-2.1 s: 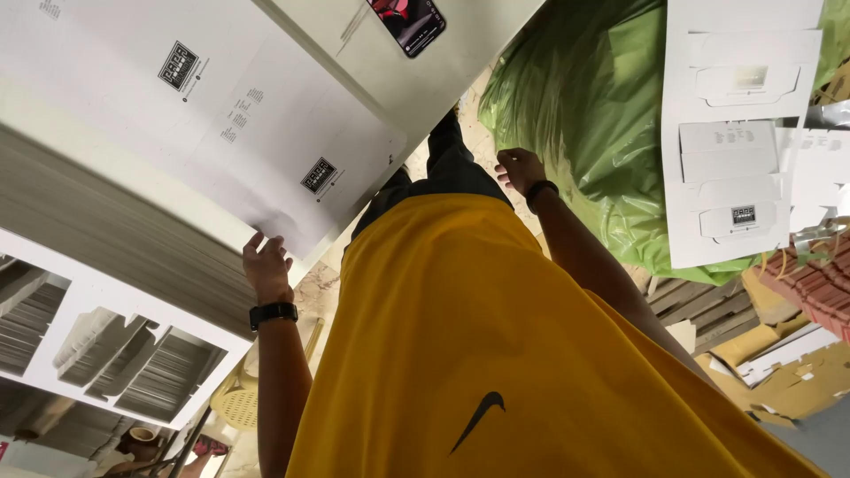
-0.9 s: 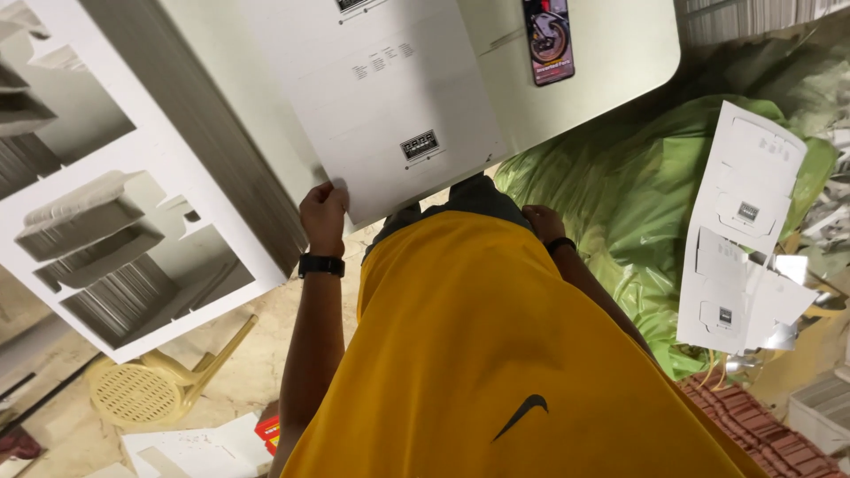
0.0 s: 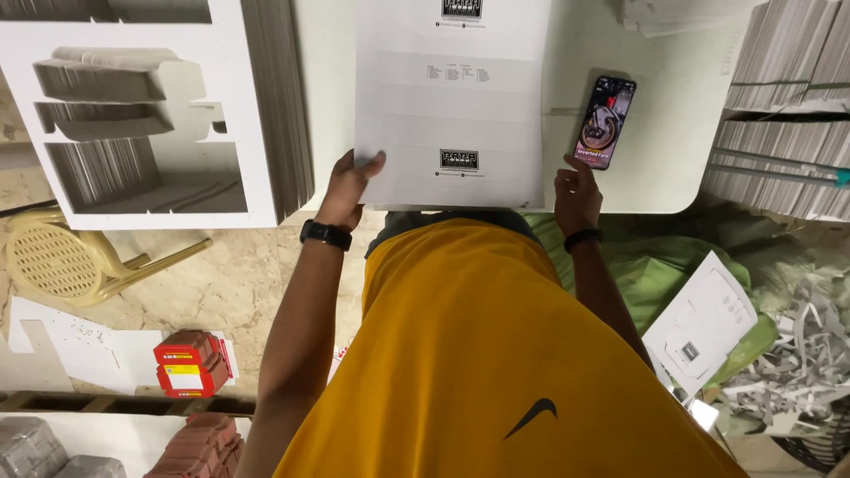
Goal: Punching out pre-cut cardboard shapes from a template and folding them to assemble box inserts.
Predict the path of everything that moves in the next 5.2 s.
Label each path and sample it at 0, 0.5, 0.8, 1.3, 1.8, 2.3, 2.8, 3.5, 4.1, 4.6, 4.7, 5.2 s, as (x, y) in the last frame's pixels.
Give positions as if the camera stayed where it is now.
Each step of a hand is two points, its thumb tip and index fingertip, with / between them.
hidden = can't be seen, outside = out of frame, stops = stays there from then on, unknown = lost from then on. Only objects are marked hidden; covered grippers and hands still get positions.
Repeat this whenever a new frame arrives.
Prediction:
stack of white die-cut cardboard sheets: (453, 72) (472, 58) (467, 46) outside (470, 3) (474, 74) (470, 75) (454, 98) stops
left hand: (383, 155)/(373, 147) (341, 130)/(363, 131) (373, 84)/(340, 35) (391, 35)/(381, 34) (398, 14)/(399, 11) (398, 98)/(387, 79) (394, 137)/(388, 127) (389, 237)/(358, 175) (376, 225)/(360, 176) (373, 218)/(361, 178) (369, 213)/(360, 179) (367, 194)/(363, 164)
right hand: (561, 181)/(566, 157) (551, 156)/(533, 114) (544, 91)/(536, 82) outside/(570, 3) (574, 2)/(564, 7) (569, 96)/(575, 91) (557, 135)/(559, 111) (501, 236)/(540, 181) (502, 230)/(523, 194) (509, 217)/(527, 196) (513, 216)/(528, 193) (523, 212)/(533, 192)

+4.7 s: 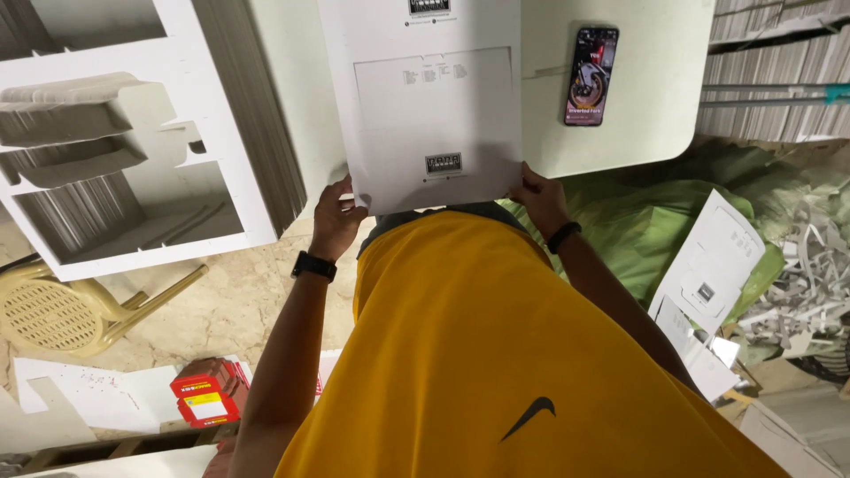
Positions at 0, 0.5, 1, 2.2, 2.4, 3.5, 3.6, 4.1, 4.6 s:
stack of white die-cut cardboard sheets: (430, 73) (432, 71) (432, 72) (423, 64) (426, 61) (430, 84) (434, 91) (430, 108) (425, 108)
left hand: (365, 210)/(349, 176) (360, 191)/(349, 160) (363, 137)/(349, 131) (382, 116)/(350, 123) (375, 123)/(360, 124) (406, 201)/(408, 217) (432, 194)/(432, 193) (424, 196)/(408, 194) (422, 190)/(410, 213)
right hand: (510, 188)/(521, 162) (520, 182)/(527, 160) (532, 168)/(535, 153) (379, 106)/(391, 120) (377, 101)/(392, 119) (380, 109)/(385, 110) (385, 109)/(388, 102) (432, 187)/(421, 120) (447, 183)/(412, 114)

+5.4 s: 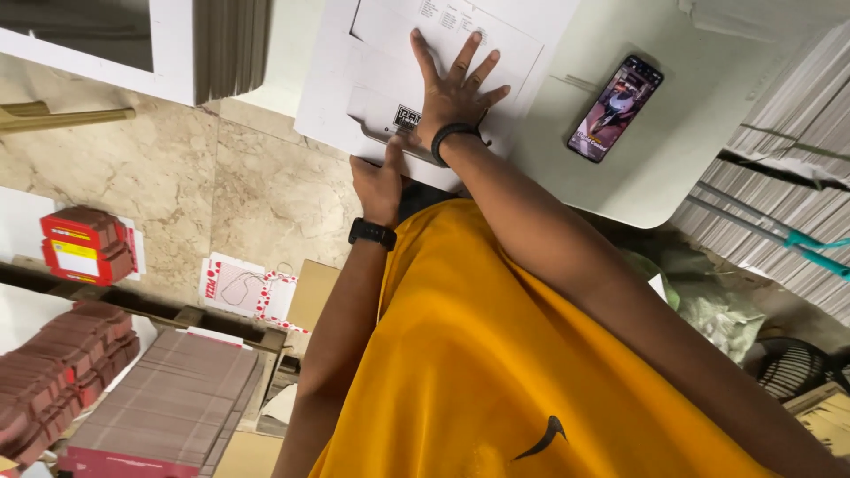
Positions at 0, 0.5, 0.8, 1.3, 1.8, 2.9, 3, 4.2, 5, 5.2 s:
stack of white die-cut cardboard sheets: (436, 40) (448, 32) (445, 21) stops
left hand: (396, 138)/(376, 147) (337, 98)/(296, 63) (322, 84)/(312, 56) (335, 63)/(324, 60) (332, 61)/(320, 57) (334, 74)/(317, 35) (332, 67)/(315, 21) (347, 56)/(343, 44) (342, 81)/(328, 85) (328, 47)/(317, 36)
right hand: (414, 141)/(420, 33) (408, 147)/(422, 44) (414, 132)/(419, 49) (340, 71)/(363, 95) (348, 69)/(358, 87) (339, 69)/(354, 98) (335, 67)/(354, 99) (351, 75)/(360, 102) (366, 81)/(363, 88) (359, 70)/(360, 86)

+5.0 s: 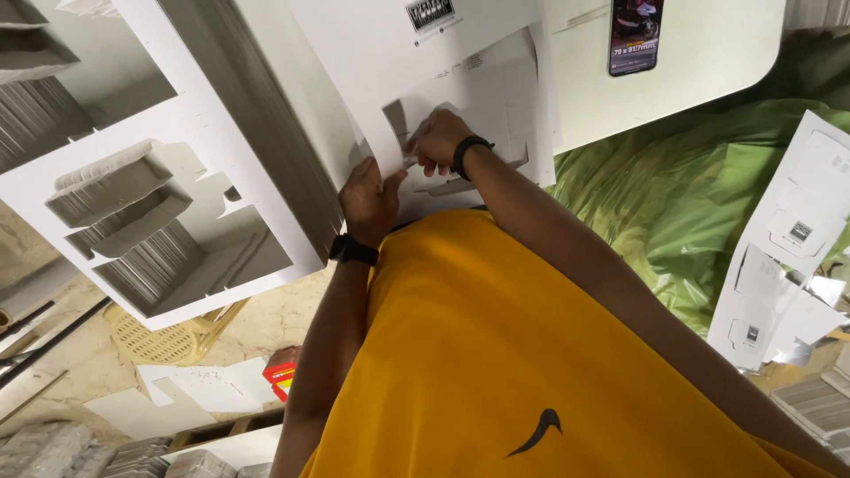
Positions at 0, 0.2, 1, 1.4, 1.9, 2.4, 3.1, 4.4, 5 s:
left hand: (400, 169)/(392, 179) (376, 153)/(363, 152) (382, 155)/(366, 143) (380, 160)/(371, 155) (383, 147)/(373, 144) (395, 137)/(379, 136) (384, 121)/(382, 129) (391, 154)/(358, 142) (390, 117)/(367, 132)
right hand: (416, 156)/(418, 162) (408, 154)/(416, 163) (398, 168)/(418, 174) (392, 164)/(415, 168) (400, 147)/(410, 166) (400, 127)/(412, 157) (402, 146)/(417, 160) (396, 130)/(414, 158) (385, 133)/(412, 156)

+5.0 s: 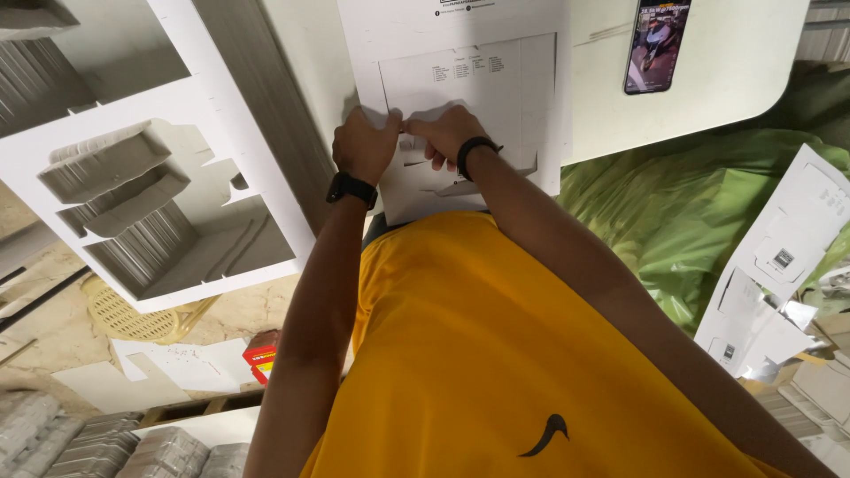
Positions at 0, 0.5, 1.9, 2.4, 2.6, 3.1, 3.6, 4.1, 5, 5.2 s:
left hand: (406, 114)/(380, 125) (403, 113)/(376, 129) (406, 123)/(395, 130) (405, 124)/(397, 131) (407, 131)/(404, 141) (402, 124)/(387, 127) (402, 122)/(369, 123) (399, 122)/(381, 124) (406, 118)/(378, 118) (403, 121)/(383, 124)
right hand: (401, 130)/(426, 156) (414, 118)/(426, 151) (407, 160)/(434, 168) (420, 146)/(429, 158) (424, 146)/(429, 154) (426, 149)/(432, 156) (419, 132)/(429, 153) (407, 124)/(425, 147) (396, 156)/(429, 170) (397, 154)/(430, 170)

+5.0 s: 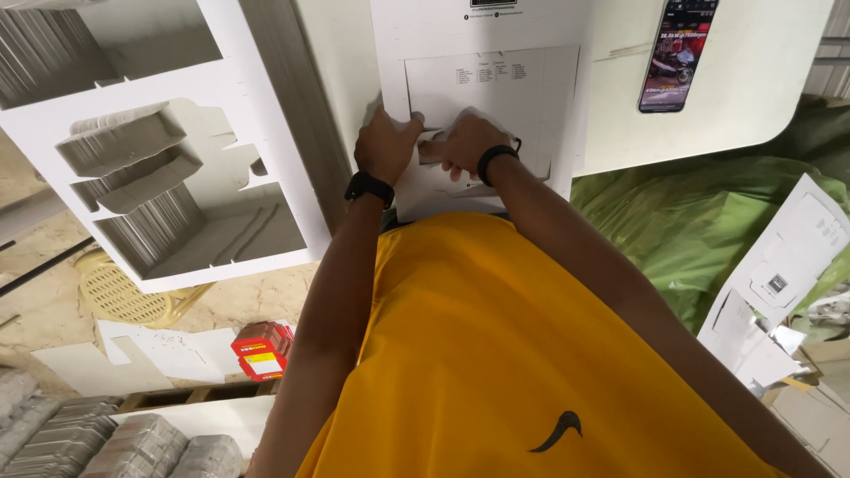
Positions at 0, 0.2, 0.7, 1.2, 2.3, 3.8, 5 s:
left hand: (426, 118)/(397, 116) (423, 120)/(401, 122) (419, 123)/(402, 127) (427, 113)/(397, 111) (419, 122)/(398, 129) (449, 178)/(404, 180) (444, 183)/(395, 175)
right hand: (415, 155)/(445, 170) (416, 153)/(447, 171) (425, 152)/(445, 170) (432, 167)/(444, 174) (432, 156)/(449, 167) (445, 182)/(467, 188) (453, 188)/(470, 191)

